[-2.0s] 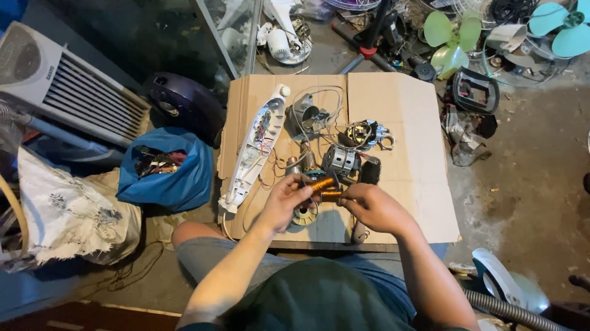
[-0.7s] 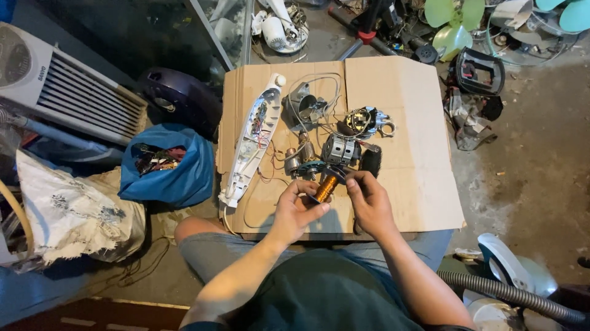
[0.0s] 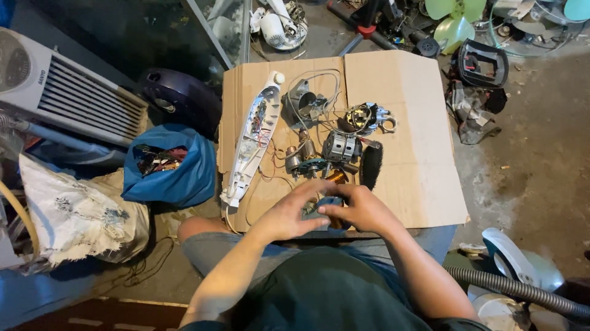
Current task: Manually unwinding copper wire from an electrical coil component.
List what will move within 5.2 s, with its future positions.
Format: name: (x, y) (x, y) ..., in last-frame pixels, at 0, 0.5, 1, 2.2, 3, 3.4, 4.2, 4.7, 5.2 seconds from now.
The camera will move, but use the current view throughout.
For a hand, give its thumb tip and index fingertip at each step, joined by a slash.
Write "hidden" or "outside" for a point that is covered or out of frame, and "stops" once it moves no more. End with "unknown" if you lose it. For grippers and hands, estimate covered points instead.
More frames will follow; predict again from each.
blue spool of copper wire: (334, 212) (342, 231) (337, 186) (322, 177) (325, 195) (310, 172) (306, 164) (320, 187) (319, 192)
small copper coil: (337, 178) (337, 178) (337, 178) (337, 178) (337, 178) (322, 187) (323, 187) (325, 184) (328, 181)
left hand: (328, 223)/(333, 183) (326, 242)/(342, 210) (332, 210)/(328, 171) (319, 195)/(315, 163) (312, 210)/(317, 182) (307, 192)/(301, 166) (310, 186)/(293, 160) (312, 206)/(312, 177) (311, 211)/(308, 179)
right hand: (321, 213)/(328, 199) (325, 226)/(343, 229) (346, 169)/(335, 175) (343, 186)/(341, 182) (339, 187)/(342, 185) (331, 198)/(333, 198) (334, 189)/(334, 196) (337, 177)/(335, 176) (334, 176)/(334, 175)

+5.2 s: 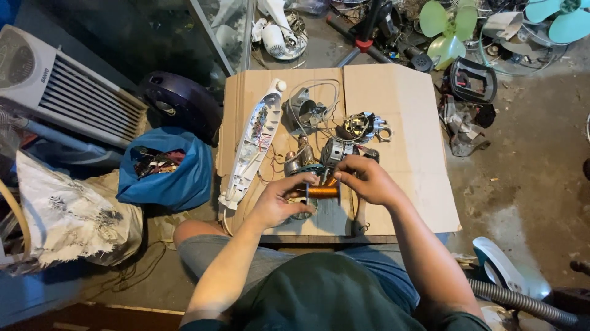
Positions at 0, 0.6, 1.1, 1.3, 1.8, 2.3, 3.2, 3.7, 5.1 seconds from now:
blue spool of copper wire: (323, 191) (330, 194) (309, 163) (325, 189) (305, 158) (314, 178) (323, 190) (319, 177) (317, 177)
left hand: (314, 210)/(312, 179) (318, 208)/(322, 183) (306, 183)/(305, 162) (317, 204)/(321, 181) (305, 177)/(298, 154) (316, 198)/(306, 166) (318, 207)/(323, 177) (318, 197)/(316, 169) (315, 194)/(305, 165)
right hand: (337, 176)/(337, 176) (342, 184)/(343, 184) (333, 197)/(334, 192) (342, 183)/(339, 179) (333, 189)/(332, 189) (335, 180)/(333, 178) (341, 190)/(339, 186) (335, 188)/(338, 186) (342, 199)/(344, 203)

